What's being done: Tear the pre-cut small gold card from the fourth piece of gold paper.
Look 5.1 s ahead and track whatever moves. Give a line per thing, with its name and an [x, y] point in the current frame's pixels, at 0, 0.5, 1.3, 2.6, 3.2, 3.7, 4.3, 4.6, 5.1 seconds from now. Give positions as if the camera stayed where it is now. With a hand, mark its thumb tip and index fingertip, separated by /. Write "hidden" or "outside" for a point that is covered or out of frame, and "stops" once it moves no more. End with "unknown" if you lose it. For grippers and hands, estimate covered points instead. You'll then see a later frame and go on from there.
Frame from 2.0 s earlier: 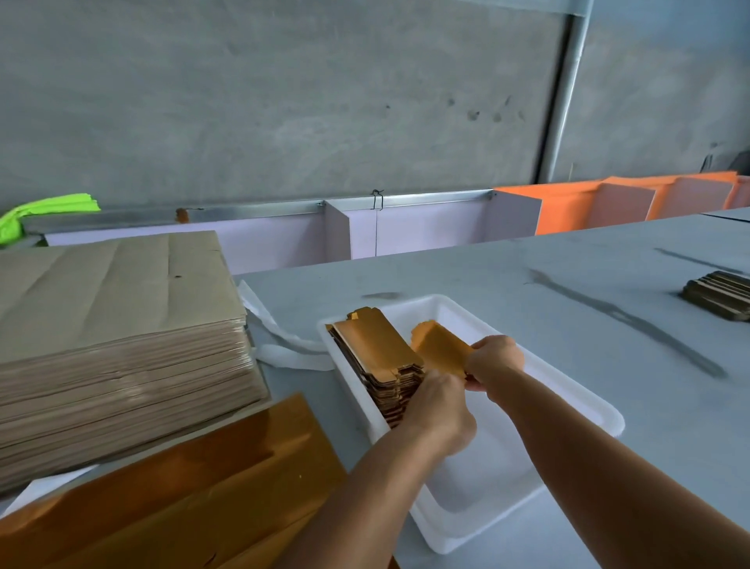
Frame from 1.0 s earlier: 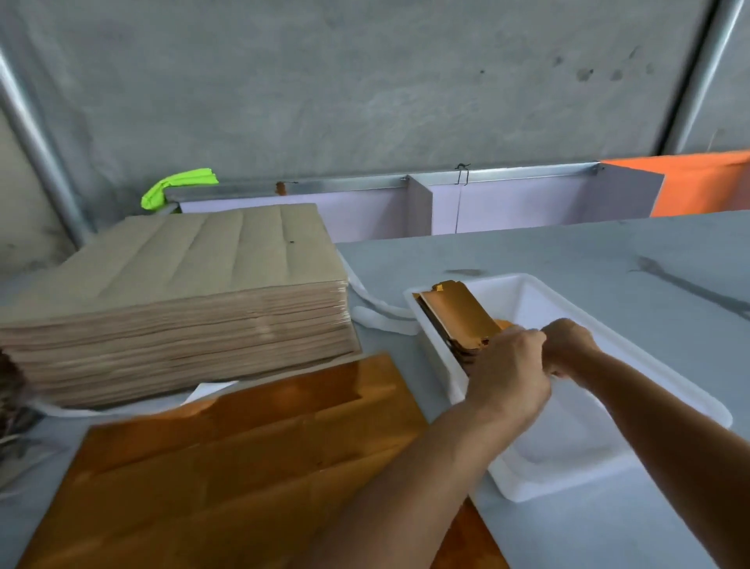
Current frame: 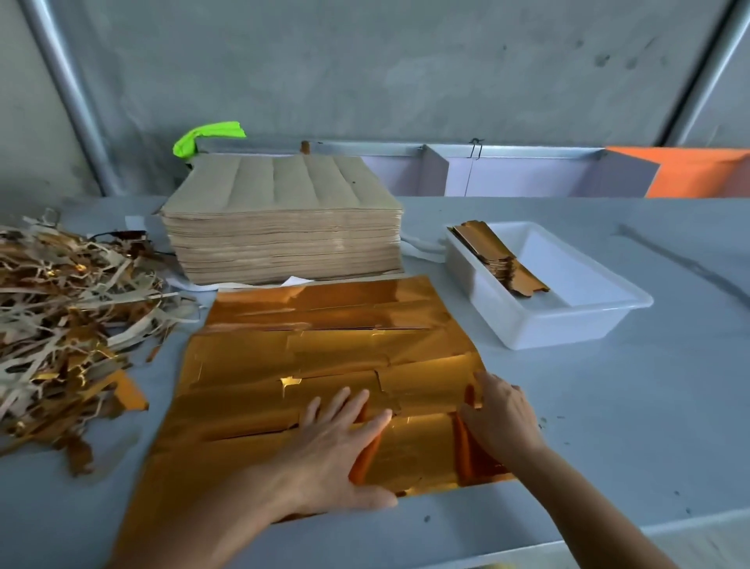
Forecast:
large pre-cut gold sheet: [322, 387] [327, 400] [325, 398] [306, 399] [297, 396] [317, 399] [291, 393] [306, 397] [292, 396]
small gold card bunch: hidden hidden hidden [431, 378] [430, 389] [471, 396] [502, 353] [424, 342] [440, 350]
left hand: [397, 502]/[392, 404] [402, 518]/[394, 418] [515, 446]/[467, 324] [384, 355]/[399, 345] [367, 314]/[379, 333] [331, 320]/[333, 331] [379, 332]/[374, 348] [406, 334]/[400, 344] [380, 308]/[385, 329]
right hand: [468, 402]/[472, 386] [478, 379]/[486, 354] [441, 307]/[438, 300] [446, 359]/[427, 380] [441, 380]/[437, 408] [484, 388]/[481, 395] [525, 346]/[508, 368] [408, 355]/[404, 333] [448, 356]/[436, 355]

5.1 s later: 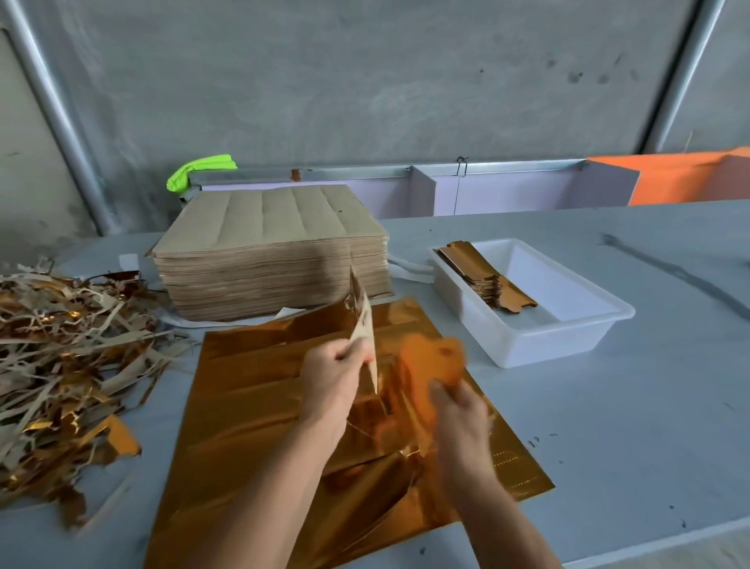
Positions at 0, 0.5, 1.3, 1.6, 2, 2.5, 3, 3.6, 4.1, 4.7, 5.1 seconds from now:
large pre-cut gold sheet: [287, 428] [309, 437] [292, 439] [291, 429] [288, 430] [328, 438] [287, 436] [282, 428] [285, 432] [281, 423] [313, 436]
small gold card bunch: [428, 375] [467, 400] [429, 363] [408, 362] [391, 361] [427, 374] [421, 375] [527, 346] [489, 320] [388, 358] [424, 339]
left hand: [367, 337]/[373, 358] [357, 373]/[369, 382] [376, 394]/[382, 413] [390, 363]/[379, 397] [376, 347]/[370, 379] [329, 338]/[325, 339] [378, 346]/[374, 364] [358, 396]/[361, 405] [350, 362]/[364, 359] [367, 321]/[366, 336] [331, 341]/[328, 346]
right hand: [436, 381]/[424, 381] [475, 406]/[460, 410] [444, 361]/[428, 375] [417, 354]/[399, 347] [358, 382]/[375, 339] [441, 365]/[427, 369] [428, 371]/[419, 371] [550, 349]/[545, 341] [497, 323]/[475, 319] [377, 365]/[367, 331] [440, 337]/[428, 338]

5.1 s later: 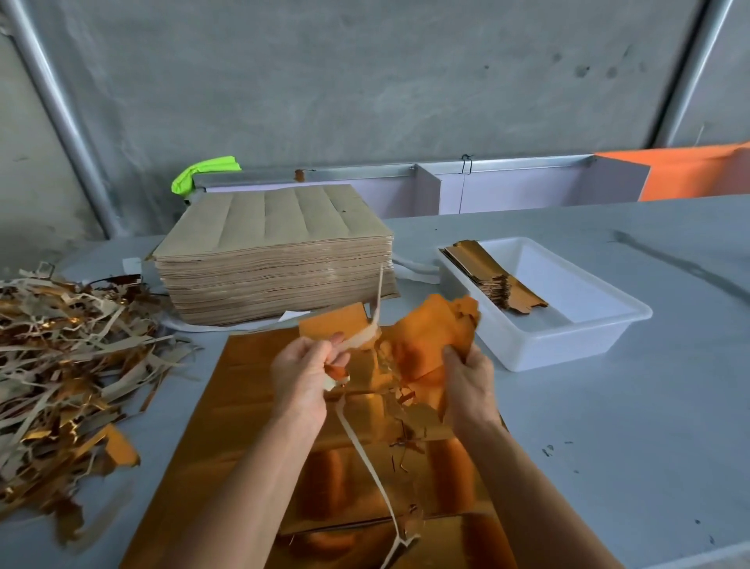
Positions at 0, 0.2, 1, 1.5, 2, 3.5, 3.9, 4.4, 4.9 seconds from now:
large pre-cut gold sheet: [316, 446] [314, 441] [293, 433] [295, 420] [299, 432] [287, 442] [286, 442] [316, 456] [295, 465]
small gold card bunch: [431, 343] [476, 357] [516, 281] [555, 260] [622, 278] [412, 350] [422, 354] [413, 360] [482, 385]
left hand: [334, 346]/[331, 352] [308, 344]/[305, 346] [399, 399]/[390, 374] [395, 398]/[389, 376] [391, 399]/[388, 391] [372, 331]/[380, 320] [378, 334]/[394, 325] [400, 377]/[385, 338] [277, 287]/[283, 308]
right hand: [448, 341]/[435, 342] [489, 358]/[489, 360] [536, 276]/[524, 285] [582, 259]/[578, 269] [665, 256]/[649, 254] [403, 360]/[380, 359] [397, 369]/[388, 337] [418, 353]/[408, 351] [495, 366]/[496, 360]

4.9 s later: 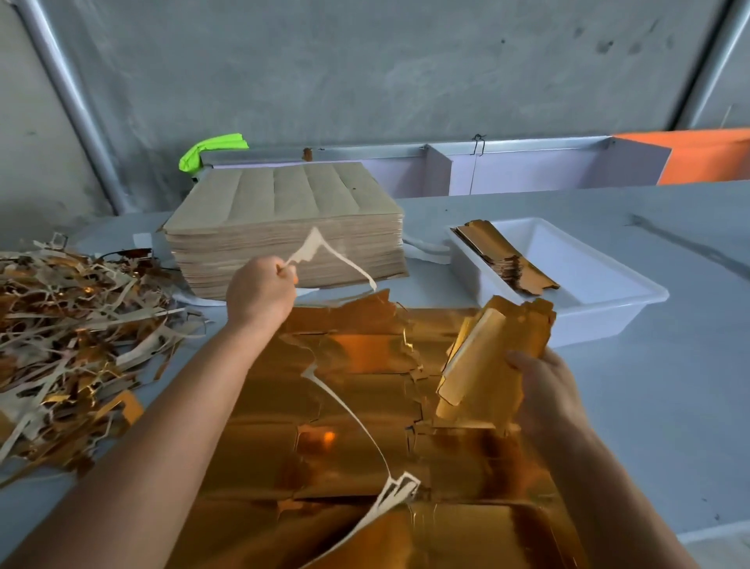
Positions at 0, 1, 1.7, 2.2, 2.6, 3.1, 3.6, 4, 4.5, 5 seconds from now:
large pre-cut gold sheet: [305, 434] [301, 421] [294, 431] [260, 434] [258, 431] [253, 418] [262, 420] [281, 430] [294, 424] [317, 432]
small gold card bunch: [492, 361] [476, 384] [505, 398] [441, 402] [398, 398] [388, 418] [398, 421] [403, 421] [445, 442] [473, 431]
left hand: [288, 260]/[294, 281] [389, 343]/[356, 294] [464, 498]/[402, 466] [326, 360]/[345, 371] [310, 358]/[330, 362] [314, 361]/[326, 359] [374, 411]/[372, 393] [363, 396]/[345, 397] [280, 335]/[279, 366] [321, 352]/[335, 375]
right hand: [506, 343]/[507, 337] [492, 366]/[489, 358] [497, 379]/[508, 373] [436, 392]/[426, 396] [404, 405]/[392, 417] [374, 404]/[342, 415] [395, 401]/[373, 425] [392, 414]/[385, 427] [449, 415]/[448, 424] [481, 408]/[490, 406]

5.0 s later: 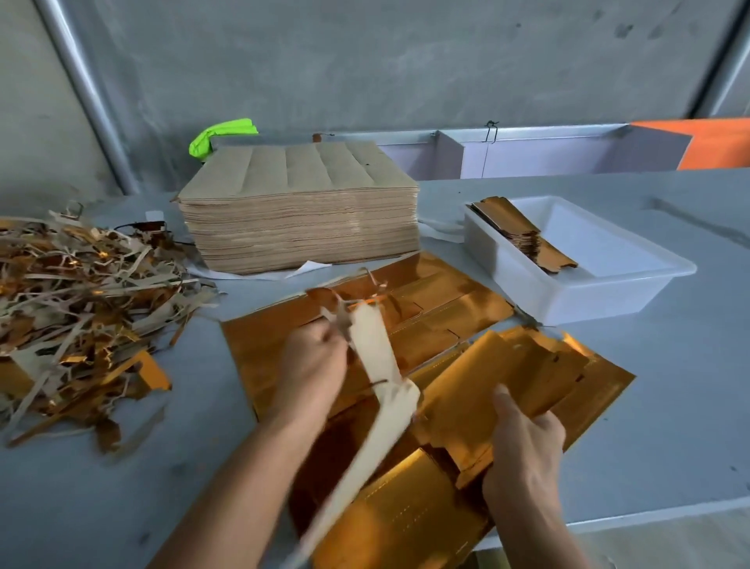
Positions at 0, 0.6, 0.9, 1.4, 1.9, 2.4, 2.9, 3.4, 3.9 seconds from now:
large pre-cut gold sheet: [334, 393] [338, 396] [343, 398] [308, 387] [303, 382] [287, 380] [313, 377] [294, 388] [268, 384]
small gold card bunch: [492, 397] [468, 341] [482, 360] [424, 374] [513, 352] [453, 362] [461, 362] [514, 350] [498, 353]
left hand: [338, 314]/[352, 338] [413, 321]/[429, 347] [417, 336]/[444, 346] [335, 340]/[351, 358] [293, 295]/[308, 297] [405, 334]/[383, 286] [324, 240]/[350, 256] [265, 247]/[299, 244] [203, 245]/[190, 238]
right hand: [503, 372]/[509, 373] [457, 336]/[442, 359] [463, 359]/[451, 365] [423, 372]/[407, 378] [519, 342]/[521, 339] [460, 353]/[456, 346] [468, 350]/[469, 347] [521, 335]/[521, 328] [505, 337]/[508, 333]

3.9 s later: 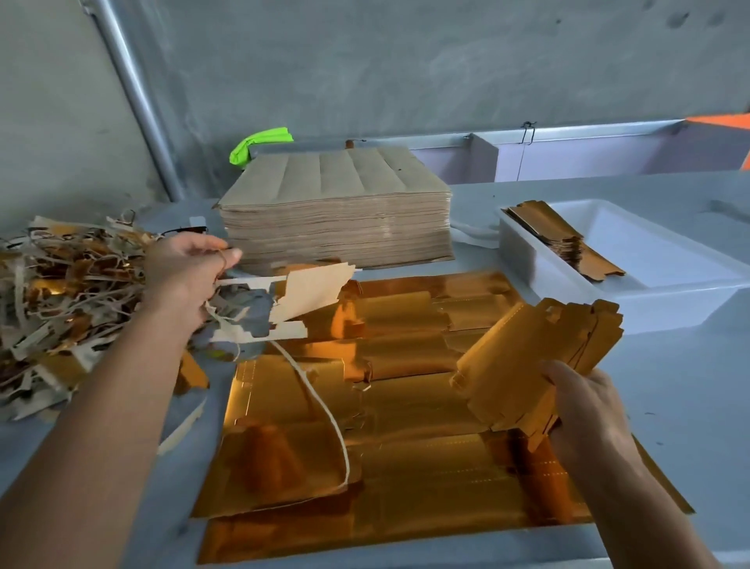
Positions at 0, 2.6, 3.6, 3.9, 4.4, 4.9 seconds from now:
large pre-cut gold sheet: [299, 387] [362, 301] [338, 367] [340, 368] [359, 361] [345, 356]
small gold card bunch: [536, 366] [518, 324] [423, 342] [427, 339] [450, 332] [463, 329]
left hand: [241, 250]/[229, 244] [254, 97]/[290, 98] [294, 292]/[295, 300] [297, 316]/[329, 280] [421, 322]/[416, 310] [443, 320]/[448, 315]
right hand: [543, 349]/[546, 345] [492, 327]/[482, 321] [424, 330]/[417, 324] [431, 340]/[424, 332] [435, 338]/[425, 331] [448, 292]/[427, 308]

